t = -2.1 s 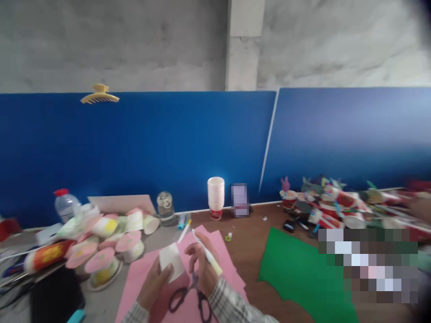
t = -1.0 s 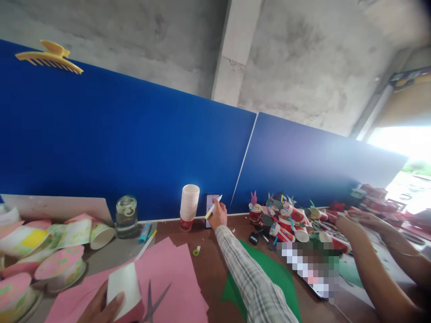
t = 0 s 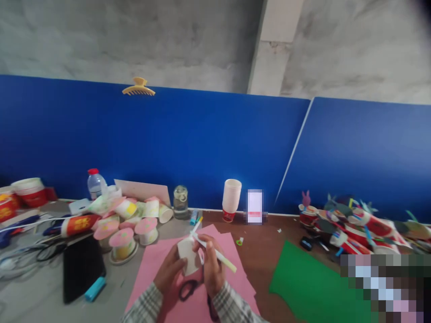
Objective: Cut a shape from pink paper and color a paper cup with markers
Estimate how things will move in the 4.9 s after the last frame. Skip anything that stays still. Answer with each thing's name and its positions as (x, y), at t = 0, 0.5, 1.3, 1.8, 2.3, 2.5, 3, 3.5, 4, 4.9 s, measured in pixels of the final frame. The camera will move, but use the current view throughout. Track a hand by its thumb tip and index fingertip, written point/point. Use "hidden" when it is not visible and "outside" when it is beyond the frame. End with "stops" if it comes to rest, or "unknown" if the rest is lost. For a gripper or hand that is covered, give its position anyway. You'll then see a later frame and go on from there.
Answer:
white marker with pale yellow-green end: (239, 243) (214, 259) (208, 269) (211, 264) (209, 267) (209, 267) (210, 265) (211, 262) (209, 268) (209, 268)

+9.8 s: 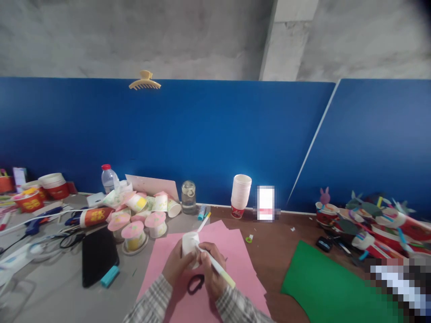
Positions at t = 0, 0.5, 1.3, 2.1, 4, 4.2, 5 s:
white marker with pale yellow-green end: (216, 266) (218, 264) (219, 265) (219, 265) (207, 285) (209, 282) (213, 272)
right hand: (204, 253)/(199, 249) (206, 251)/(200, 247) (207, 252)/(201, 249) (206, 251)/(200, 248) (193, 274)/(188, 260) (195, 268)/(192, 257) (200, 259)/(196, 252)

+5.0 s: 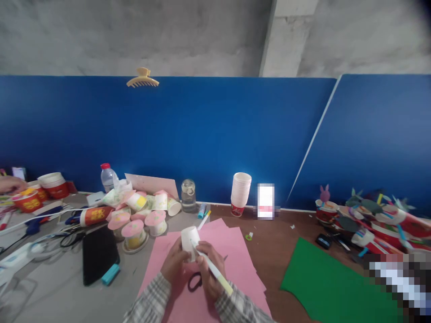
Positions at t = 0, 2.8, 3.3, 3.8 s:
left hand: (192, 256)/(193, 239) (189, 243)/(191, 232) stops

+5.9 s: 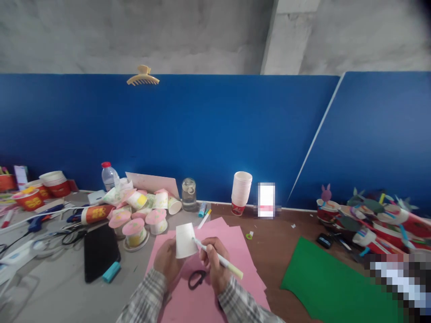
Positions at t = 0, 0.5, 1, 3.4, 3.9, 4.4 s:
white marker with pale yellow-green end: (220, 258) (222, 258) (213, 269) (209, 250) (202, 254) (207, 242)
right hand: (208, 244)/(202, 246) (211, 244)/(204, 252) (199, 258)/(193, 256) (203, 246)/(205, 228) (198, 257)/(196, 236) (209, 245)/(209, 225)

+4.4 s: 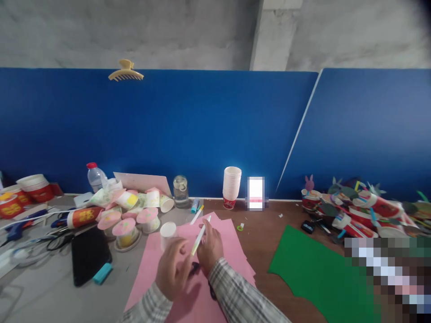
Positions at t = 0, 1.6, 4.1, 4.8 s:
white marker with pale yellow-green end: (200, 236) (202, 220) (202, 215) (206, 219)
left hand: (189, 254)/(188, 242) (179, 239)/(180, 228) (145, 231)/(149, 223) (157, 230)/(159, 226)
right hand: (202, 240)/(202, 220) (200, 231)/(196, 227) (202, 226)/(203, 214) (204, 228)/(200, 222)

